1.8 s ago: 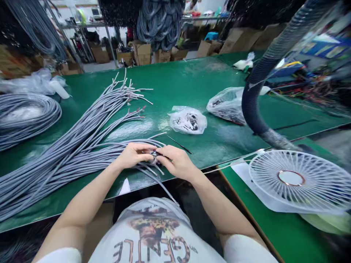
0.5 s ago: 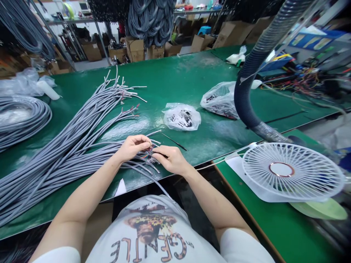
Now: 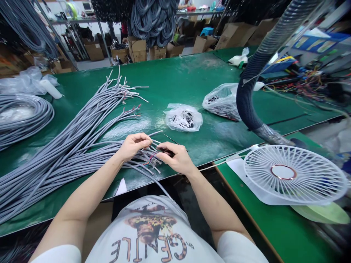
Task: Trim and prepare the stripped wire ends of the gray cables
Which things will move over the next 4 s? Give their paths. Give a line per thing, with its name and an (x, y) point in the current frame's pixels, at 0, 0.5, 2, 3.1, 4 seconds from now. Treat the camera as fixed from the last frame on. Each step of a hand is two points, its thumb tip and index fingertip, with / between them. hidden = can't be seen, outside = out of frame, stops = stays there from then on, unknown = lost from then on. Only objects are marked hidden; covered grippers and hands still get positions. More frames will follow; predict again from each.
black thread snips: (166, 152) (199, 120) (188, 128) (195, 140) (195, 140)
thin black pick tool: (173, 140) (173, 140) (173, 140) (174, 134) (163, 140)
gray cable with stripped end: (150, 148) (146, 155) (133, 115) (134, 109) (134, 109)
left hand: (152, 142)/(151, 144) (146, 159)/(152, 155) (134, 120)/(135, 119) (142, 127)/(139, 131) (152, 140)/(156, 138)
right hand: (155, 154)/(154, 151) (189, 120)/(191, 118) (178, 128)/(177, 127) (178, 140)/(173, 137) (168, 147)/(162, 143)

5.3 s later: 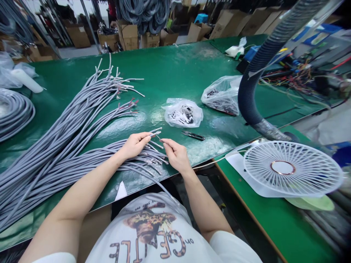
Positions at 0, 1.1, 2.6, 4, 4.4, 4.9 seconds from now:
thin black pick tool: (160, 139) (168, 145) (161, 141) (155, 137) (154, 136) (136, 154)
left hand: (151, 137)/(155, 137) (153, 142)/(154, 145) (152, 139)/(152, 141) (147, 132)/(148, 139) stops
right hand: (164, 144)/(158, 141) (173, 151)/(168, 150) (164, 145)/(157, 146) (160, 144)/(154, 141) (157, 140)/(151, 140) (147, 153)/(140, 152)

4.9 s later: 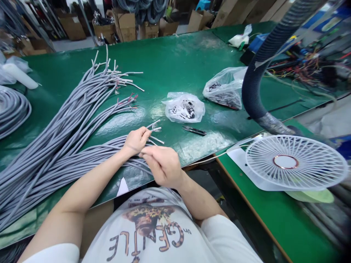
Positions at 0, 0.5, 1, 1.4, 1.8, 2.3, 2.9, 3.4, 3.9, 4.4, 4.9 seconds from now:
thin black pick tool: (136, 150) (166, 140) (166, 141) (168, 141) (172, 142) (171, 144) (173, 145) (161, 143) hidden hidden hidden
gray cable with stripped end: (152, 130) (155, 136) (156, 139) (156, 140) (158, 141) (159, 142) (162, 141) (155, 137) (150, 131) (151, 139) (142, 125)
left hand: (149, 132)/(148, 138) (153, 138)/(154, 138) (155, 141)/(155, 140) (154, 141)/(156, 141) (155, 143)/(156, 142) (153, 144)/(158, 144) (150, 142)/(162, 139) (153, 140)/(160, 131) (148, 132)/(152, 123) (150, 141)/(150, 118) (138, 125)/(140, 111)
right hand: (148, 149)/(141, 148) (173, 143)/(168, 141) (171, 143)/(167, 143) (169, 142)/(168, 144) (167, 143)/(167, 147) (167, 145)/(168, 148) (165, 146)/(165, 149) (161, 146)/(156, 139) (153, 137)/(152, 142) (151, 145)/(154, 141) (146, 124)/(147, 130)

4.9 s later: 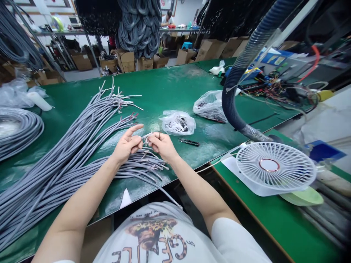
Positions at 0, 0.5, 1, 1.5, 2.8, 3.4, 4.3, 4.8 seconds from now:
black thread snips: (190, 142) (190, 142) (190, 142) (190, 142) (188, 143) (173, 160) (169, 161) (168, 159)
gray cable with stripped end: (145, 137) (145, 137) (147, 136) (147, 140) (157, 148) (159, 153) stops
left hand: (142, 138)/(142, 126) (144, 138)/(143, 126) (145, 138)/(147, 133) (146, 140)/(148, 139) (158, 147)/(157, 153) (158, 153)/(158, 155) stops
right hand: (148, 136)/(149, 142) (143, 138)/(143, 134) (146, 140)/(145, 145) (153, 139)/(151, 146) (187, 147)/(186, 144) (171, 159)/(168, 162) (167, 162)/(164, 165) (166, 159)/(164, 162)

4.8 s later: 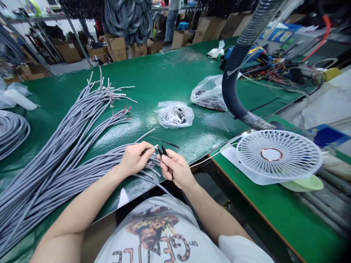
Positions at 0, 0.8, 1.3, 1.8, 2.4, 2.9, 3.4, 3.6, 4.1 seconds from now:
black thread snips: (164, 156) (167, 155) (168, 152) (173, 147) (163, 150) (163, 147) (162, 134) (170, 140) (163, 137)
gray cable with stripped end: (154, 148) (156, 149) (156, 155) (153, 147) (152, 152) (147, 142) (148, 143) (148, 142) (149, 150)
left hand: (153, 150)/(153, 151) (154, 154)/(155, 156) (155, 158)/(154, 160) (152, 147)/(152, 149) (152, 154)/(151, 160) (147, 142)/(149, 138) (148, 146)/(149, 147) (146, 143)/(148, 135) (151, 151)/(148, 154)
right hand: (161, 157)/(159, 159) (165, 155)/(157, 153) (161, 154)/(161, 159) (158, 150)/(157, 153) (158, 151)/(157, 155) (152, 145)/(152, 149) (151, 138)/(154, 140) (156, 139)/(157, 142) (149, 141)/(151, 144)

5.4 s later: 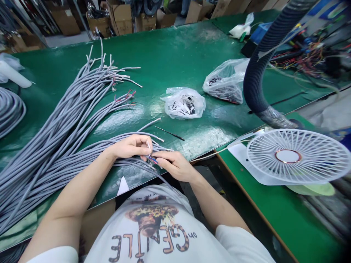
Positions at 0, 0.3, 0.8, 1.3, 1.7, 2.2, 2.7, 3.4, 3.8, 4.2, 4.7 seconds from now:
black thread snips: (154, 158) (153, 158) (164, 141) (213, 107) (162, 127) (150, 139) (169, 126) (160, 126) (160, 120) (157, 127) (157, 116)
gray cable with stripped end: (149, 155) (149, 155) (154, 149) (149, 134) (146, 126) (144, 126) (148, 126) (140, 125) (140, 125) (142, 126) (141, 128)
left hand: (153, 152)/(148, 152) (152, 150)/(148, 151) (157, 149)/(153, 150) (147, 134)/(146, 138) (146, 130)/(143, 132) (146, 125)/(137, 131) (148, 132)/(145, 130) (142, 130)/(138, 127) (139, 125)/(135, 124) (142, 127)/(138, 125) (137, 128)/(137, 129)
right hand: (157, 160)/(147, 158) (155, 160)/(147, 160) (154, 141)/(156, 145) (202, 103)/(197, 100) (148, 127)/(145, 128) (151, 135)/(148, 137) (151, 126)/(149, 128) (143, 126)/(142, 131) (144, 123)/(143, 126) (146, 125)/(145, 130) (144, 124)/(146, 125)

